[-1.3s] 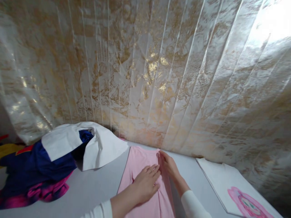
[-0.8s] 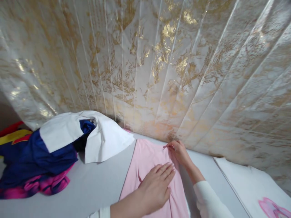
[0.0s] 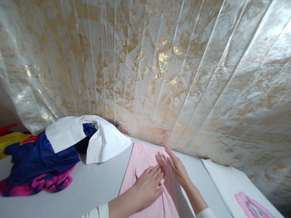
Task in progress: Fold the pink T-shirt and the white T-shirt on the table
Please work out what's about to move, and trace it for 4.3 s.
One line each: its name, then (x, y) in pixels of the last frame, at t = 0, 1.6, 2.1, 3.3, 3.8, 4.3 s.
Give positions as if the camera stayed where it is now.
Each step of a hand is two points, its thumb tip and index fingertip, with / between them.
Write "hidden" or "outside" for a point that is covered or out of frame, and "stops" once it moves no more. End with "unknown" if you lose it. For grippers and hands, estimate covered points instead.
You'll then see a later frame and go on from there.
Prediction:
pink Snoopy T-shirt: (149, 187) (152, 214) (151, 184) (154, 181) (153, 181) (150, 180)
left hand: (165, 187)/(165, 172) (126, 211)/(120, 211) (136, 152)/(138, 148) (147, 168)/(150, 155) (150, 178)/(149, 161) (158, 200)/(161, 179)

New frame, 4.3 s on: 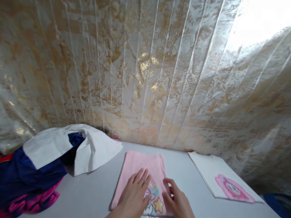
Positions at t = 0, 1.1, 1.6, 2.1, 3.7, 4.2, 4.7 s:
pink Snoopy T-shirt: (143, 181) (144, 184) (143, 185) (144, 183) (149, 183) (150, 188) (151, 186)
left hand: (151, 199)/(153, 178) (161, 154)/(160, 154) (162, 156)/(162, 157) (159, 155)/(161, 156) unknown
right hand: (165, 192)/(163, 183) (164, 193)/(162, 193) unknown

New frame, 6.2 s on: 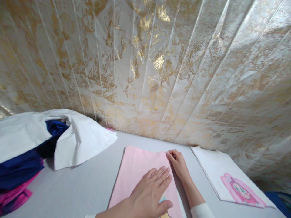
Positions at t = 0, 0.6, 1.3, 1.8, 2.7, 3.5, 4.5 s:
pink Snoopy T-shirt: (145, 187) (146, 182) (146, 179) (147, 177) (144, 183) (144, 183) (141, 185)
left hand: (174, 207)/(173, 179) (126, 149)/(128, 148) (129, 142)/(130, 140) (138, 156)/(140, 142) (135, 202)/(139, 179) (135, 205)/(142, 182) (116, 185)/(113, 176)
right hand: (167, 152)/(167, 156) (165, 153)/(164, 156) (165, 148)/(165, 151) (165, 149)/(166, 145) (167, 194)/(165, 180) (153, 182)/(158, 166) (153, 164)/(158, 154)

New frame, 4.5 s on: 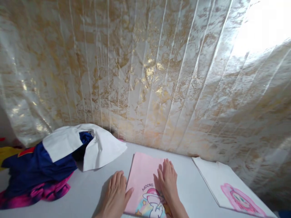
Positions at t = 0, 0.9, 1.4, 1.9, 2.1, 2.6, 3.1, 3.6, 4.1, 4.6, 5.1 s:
pink Snoopy T-shirt: (149, 185) (146, 183) (147, 192) (146, 200) (147, 199) (147, 189) (147, 192) (147, 192) (146, 192) (146, 194) (148, 191)
right hand: (158, 170)/(162, 162) (146, 159)/(142, 158) (177, 187)/(175, 176) (171, 191)/(168, 193) (170, 189)/(166, 189) (167, 168)/(166, 172) (167, 167)/(167, 172) (174, 181)/(172, 180) (173, 212)/(175, 197) outside/(175, 197) (160, 189)/(154, 176)

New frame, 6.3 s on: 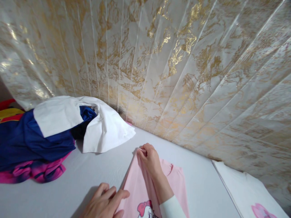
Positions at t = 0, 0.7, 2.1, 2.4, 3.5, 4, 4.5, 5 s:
pink Snoopy T-shirt: (155, 193) (155, 196) (157, 208) (157, 208) (153, 199) (153, 198) (156, 202) (154, 199)
right hand: (141, 150)/(141, 155) (151, 154)/(143, 149) (164, 191)/(172, 174) (151, 208)/(165, 185) (181, 167)/(180, 171) (180, 167)/(179, 171) (181, 170)/(180, 171) (185, 166)/(181, 172)

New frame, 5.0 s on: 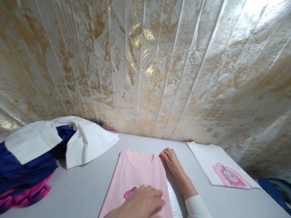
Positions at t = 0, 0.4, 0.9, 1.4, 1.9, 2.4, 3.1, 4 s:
left hand: (159, 203)/(164, 200) (157, 156)/(157, 155) (156, 156)/(158, 154) (156, 155)/(158, 155) (156, 155)/(159, 157) (162, 156)/(161, 157) stops
right hand: (161, 153)/(160, 159) (163, 156)/(161, 159) (161, 157)/(162, 160) (160, 155)/(160, 158) (165, 154)/(164, 153) (169, 204)/(171, 189) (173, 206)/(171, 189) (163, 214)/(164, 194)

